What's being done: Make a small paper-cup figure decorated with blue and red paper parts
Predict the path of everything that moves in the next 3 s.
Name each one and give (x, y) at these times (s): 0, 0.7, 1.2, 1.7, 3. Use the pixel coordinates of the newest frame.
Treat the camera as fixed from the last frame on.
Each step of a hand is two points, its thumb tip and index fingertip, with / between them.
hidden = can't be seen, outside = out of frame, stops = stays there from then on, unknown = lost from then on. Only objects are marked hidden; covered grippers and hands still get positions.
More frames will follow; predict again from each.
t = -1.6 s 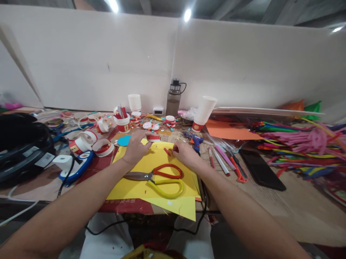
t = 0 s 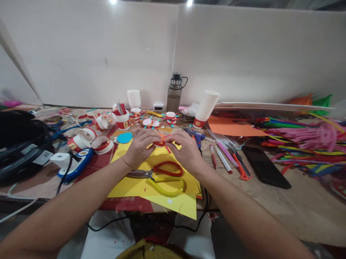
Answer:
left hand: (154, 142)/(161, 143) (158, 139)/(156, 131) stops
right hand: (167, 142)/(164, 143) (166, 142)/(175, 125) (164, 141)/(170, 135) (165, 142)/(172, 135) (167, 141)/(173, 134)

